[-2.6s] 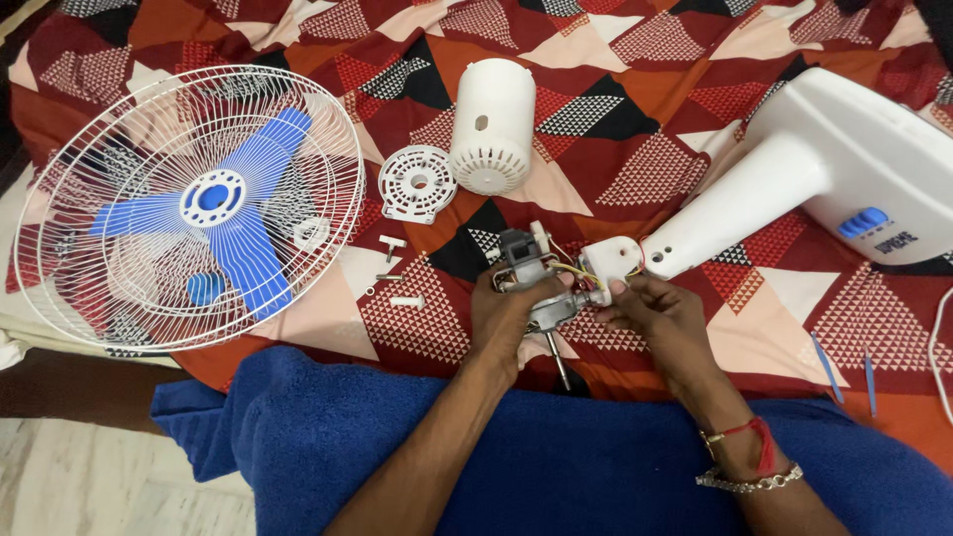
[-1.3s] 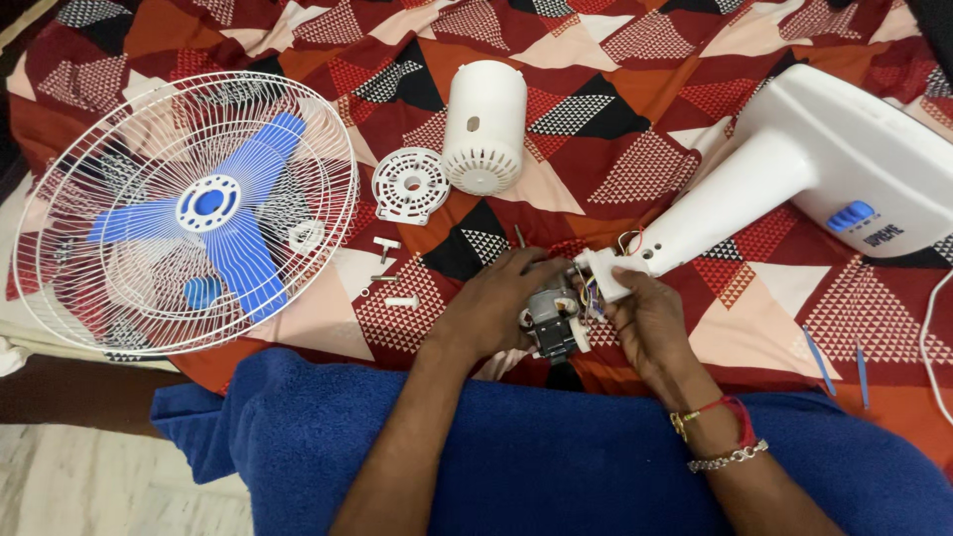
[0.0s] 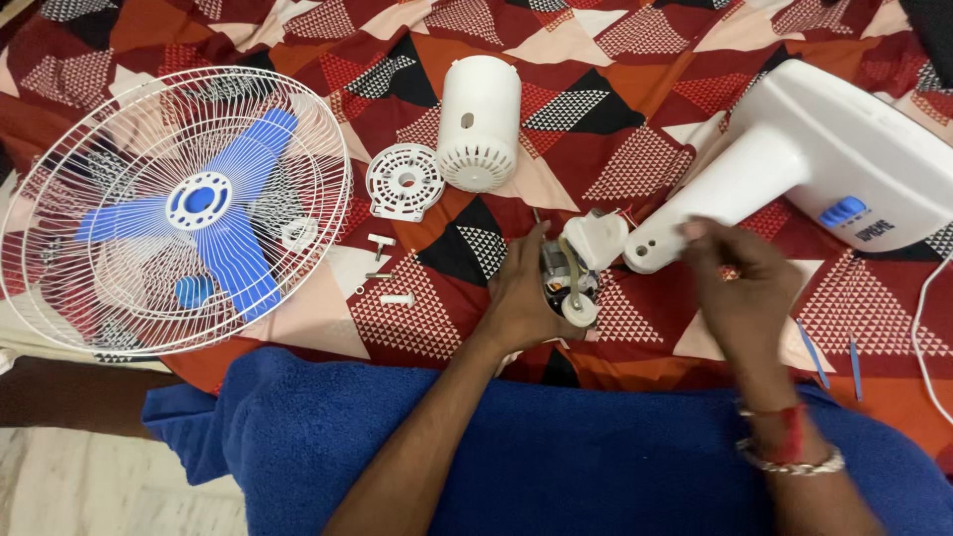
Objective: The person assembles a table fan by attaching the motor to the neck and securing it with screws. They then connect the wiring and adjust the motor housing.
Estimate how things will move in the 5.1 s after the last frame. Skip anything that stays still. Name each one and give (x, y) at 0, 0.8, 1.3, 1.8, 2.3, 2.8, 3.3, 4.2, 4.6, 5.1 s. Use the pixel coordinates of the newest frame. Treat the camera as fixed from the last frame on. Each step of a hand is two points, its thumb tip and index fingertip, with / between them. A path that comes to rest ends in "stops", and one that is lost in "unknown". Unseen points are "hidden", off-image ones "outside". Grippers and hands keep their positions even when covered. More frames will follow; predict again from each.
thin blue pry tool: (812, 354) (810, 355) (813, 310) (903, 216) (693, 267) (616, 303) (604, 301) (598, 299) (591, 300) (576, 308)
left hand: (589, 343)/(543, 223) (563, 338)/(547, 248) (560, 338)/(541, 264) (558, 336)/(542, 261) (580, 341)/(562, 226) (574, 352)/(554, 216) (571, 351)/(553, 219) (568, 354)/(553, 222) (568, 353)/(554, 219) (560, 351)/(554, 222)
right hand: (691, 233)/(691, 222) (819, 329)/(819, 326) (834, 280)/(823, 282) (865, 247)/(883, 209) (699, 259)/(680, 250) (623, 297)/(610, 276) (596, 306)/(590, 292) (594, 298)/(588, 289) (598, 297)/(590, 279) (600, 292)/(577, 296)

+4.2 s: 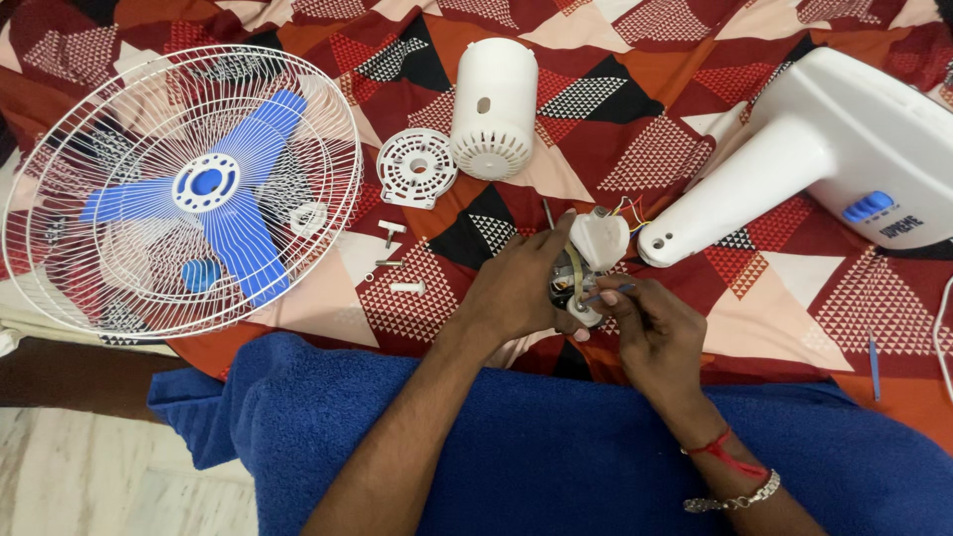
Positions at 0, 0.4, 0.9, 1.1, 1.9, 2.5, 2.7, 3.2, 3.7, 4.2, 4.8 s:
thin blue pry tool: (614, 292) (607, 293) (591, 301) (597, 295) hidden hidden hidden hidden hidden (651, 277) (609, 295)
right hand: (608, 291)/(603, 281) (613, 290)/(605, 271) (615, 285)/(591, 289) (618, 275)/(597, 280) (600, 293)/(584, 260) (600, 272)/(606, 259) (592, 280)/(590, 265) (592, 295)/(581, 295) (604, 298)/(596, 297) (643, 282)/(653, 248) (623, 301)/(612, 288)

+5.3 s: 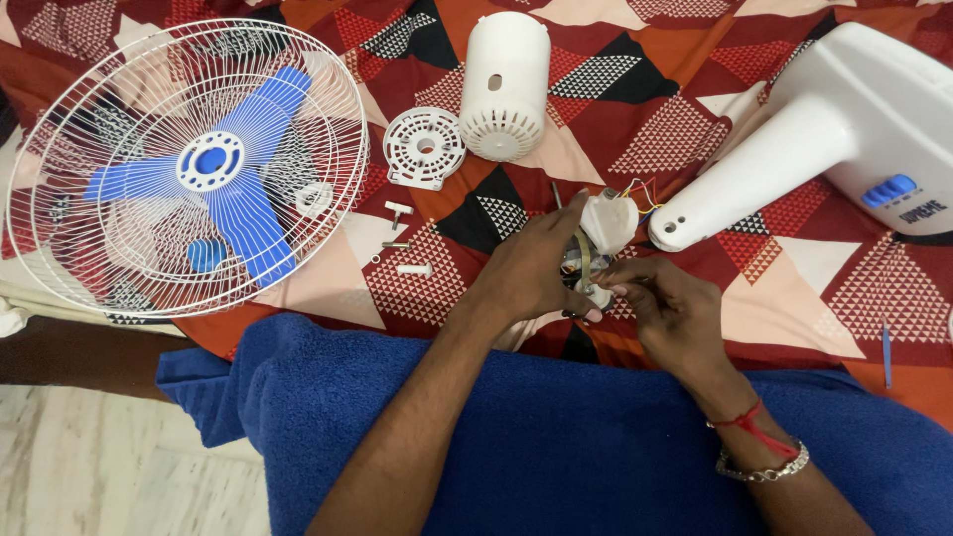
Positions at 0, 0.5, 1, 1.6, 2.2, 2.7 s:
right hand: (622, 283)/(614, 276) (620, 280)/(615, 251) (619, 270)/(611, 232) (613, 269)/(598, 243) (601, 283)/(591, 269) (608, 278)/(589, 256)

